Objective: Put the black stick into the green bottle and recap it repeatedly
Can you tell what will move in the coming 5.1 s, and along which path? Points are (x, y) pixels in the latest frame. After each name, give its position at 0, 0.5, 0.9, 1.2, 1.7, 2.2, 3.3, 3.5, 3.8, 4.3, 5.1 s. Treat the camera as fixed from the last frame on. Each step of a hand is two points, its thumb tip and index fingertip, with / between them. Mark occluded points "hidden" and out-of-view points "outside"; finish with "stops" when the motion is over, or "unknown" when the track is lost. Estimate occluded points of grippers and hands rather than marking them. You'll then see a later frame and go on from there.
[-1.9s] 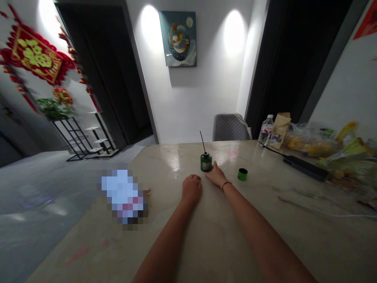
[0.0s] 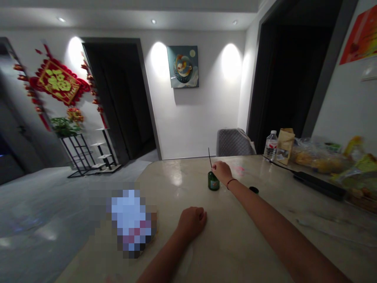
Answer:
dark green glass bottle: (213, 182) (213, 182) (213, 182) (213, 182) (213, 182) (213, 182) (213, 182) (213, 182) (216, 195) (218, 211) (218, 209)
shiny green bottle cap: (254, 190) (254, 190) (254, 190) (254, 190) (254, 190) (254, 190) (214, 167) (214, 168) (217, 179) (220, 195) (218, 194)
thin black stick: (210, 160) (213, 157) (221, 163) (235, 220) (248, 227) (250, 234) stops
short white wick stick: hidden (214, 170) (220, 174) (239, 201) (240, 206) (241, 211) stops
left hand: (205, 213)/(202, 221) (205, 213)/(202, 220) (205, 211)/(201, 219) (205, 211)/(201, 219) (205, 211)/(201, 219) (205, 211)/(201, 219) (205, 212)/(202, 220) (205, 212)/(202, 219) (208, 213)/(204, 214) (225, 222)/(216, 200) (225, 221)/(218, 203)
right hand: (214, 168)/(213, 169) (216, 166)/(215, 166) (225, 166)/(224, 168) (236, 212)/(237, 215) (248, 219)/(244, 222) (244, 202)/(240, 202) (211, 171)/(214, 166) (211, 175)/(214, 169) (214, 190)/(214, 180) (222, 209)/(215, 191) (228, 185)/(221, 179)

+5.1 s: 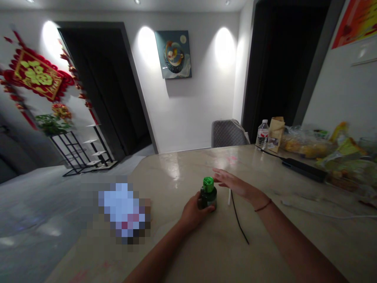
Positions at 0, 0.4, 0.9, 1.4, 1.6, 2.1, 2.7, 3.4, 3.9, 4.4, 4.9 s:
dark green glass bottle: (208, 198) (208, 199) (208, 199) (208, 199) (209, 197) (212, 190) (212, 190) (212, 190) (212, 186) (209, 177) (209, 177)
shiny green bottle cap: (208, 184) (208, 185) (208, 185) (209, 184) (209, 181) (212, 176) (212, 176) (212, 176) (211, 173) (208, 164) (208, 164)
thin black stick: (237, 218) (237, 218) (237, 218) (237, 218) (237, 218) (237, 218) (233, 210) (232, 199) (236, 208) (232, 200) (225, 188)
short white wick stick: (229, 197) (229, 197) (229, 197) (229, 197) (229, 197) (229, 197) (227, 193) (227, 187) (226, 187) (226, 187) (221, 177)
left hand: (213, 208)/(207, 192) (214, 208)/(208, 193) (213, 208)/(208, 192) (213, 209)/(206, 190) (209, 211)/(205, 189) (203, 202)/(203, 192) (203, 202)/(205, 195) (204, 203)/(206, 204) stops
right hand: (215, 174)/(210, 170) (216, 173)/(212, 170) (210, 191)/(205, 176) (207, 193)/(205, 180) (209, 191)/(208, 176) (217, 184)/(218, 173) (229, 195)/(231, 200) (228, 183)/(228, 185) (214, 194)/(216, 181) (230, 191)/(227, 189) (226, 182)/(225, 183)

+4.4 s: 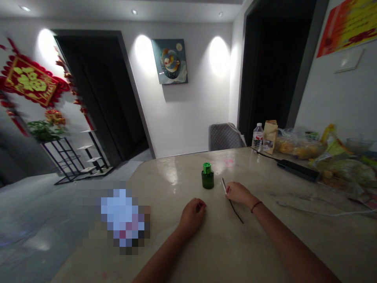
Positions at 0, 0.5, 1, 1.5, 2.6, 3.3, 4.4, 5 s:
dark green glass bottle: (208, 180) (208, 180) (208, 180) (208, 180) (208, 180) (208, 180) (210, 186) (214, 195)
shiny green bottle cap: (207, 168) (207, 168) (207, 168) (207, 168) (207, 168) (207, 168) (210, 173) (214, 180)
thin black stick: (230, 203) (223, 191) stops
short white wick stick: (224, 190) (219, 180) stops
left hand: (202, 208)/(205, 208) (203, 208)/(205, 209) (199, 201)/(194, 211) (197, 205)/(191, 216) (189, 190)/(190, 216) (200, 196)/(200, 214) (207, 200)/(208, 211) (208, 200)/(208, 208)
right hand: (229, 193)/(226, 192) (225, 185)/(224, 186) (232, 190)/(233, 191) (230, 194)/(228, 199) (228, 185)/(233, 209) (227, 179)/(231, 194) (206, 179)/(208, 176) (210, 187)/(212, 183)

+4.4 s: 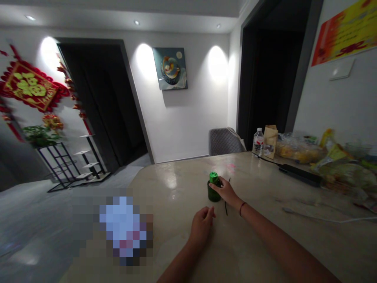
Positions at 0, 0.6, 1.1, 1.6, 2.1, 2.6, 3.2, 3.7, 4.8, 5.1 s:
dark green glass bottle: (214, 192) (219, 202) (216, 209) (212, 211) stops
shiny green bottle cap: (214, 178) (219, 186) (216, 193) (213, 196) (214, 196) (219, 200) stops
left hand: (212, 207)/(214, 219) (213, 207)/(213, 216) (218, 219)/(203, 197) unknown
right hand: (210, 184)/(212, 181) (215, 194)/(216, 189) (211, 201)/(212, 194) (207, 203)/(214, 200) (207, 202)/(214, 201) (213, 196)/(219, 197) (219, 204)/(218, 200) (221, 205)/(215, 186) (222, 204)/(217, 195) (220, 204)/(215, 191)

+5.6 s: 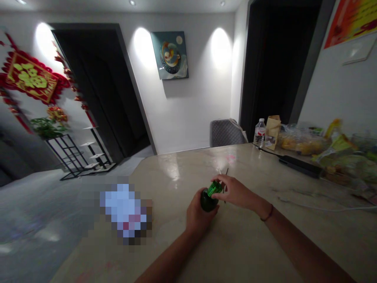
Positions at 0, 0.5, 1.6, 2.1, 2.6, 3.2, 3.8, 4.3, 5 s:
dark green glass bottle: (209, 200) (209, 201) (210, 200) (210, 200) (210, 199) (203, 196) (202, 194) (206, 193) (210, 196)
shiny green bottle cap: (214, 189) (216, 189) (238, 180) (240, 185) (243, 189) stops
left hand: (216, 207)/(206, 190) (216, 208)/(207, 190) (216, 208)/(207, 191) (216, 208)/(207, 190) (218, 208)/(207, 190) (211, 199)/(200, 188) (200, 194)/(196, 186) (207, 196)/(200, 184) (200, 191)/(204, 187)
right hand: (214, 197)/(210, 182) (214, 197)/(210, 181) (237, 184)/(234, 177) (240, 190)/(238, 183) (245, 194)/(240, 187) (219, 206)/(213, 193) (205, 208)/(205, 191) (209, 206)/(207, 190) (210, 209)/(208, 190)

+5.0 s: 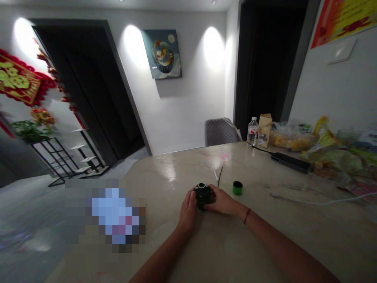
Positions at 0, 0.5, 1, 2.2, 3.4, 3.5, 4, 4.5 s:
dark green glass bottle: (204, 197) (201, 194) (200, 186) stops
thin black stick: (219, 180) (219, 180) (219, 180) (218, 183) (225, 183) (227, 183) (222, 172) (225, 158)
right hand: (203, 209)/(202, 191) (202, 207)/(201, 189) (200, 198)/(200, 182) (220, 190)/(214, 190) (220, 186)/(218, 188) (221, 186)/(218, 188) (220, 174)/(217, 174) (232, 155)/(233, 156)

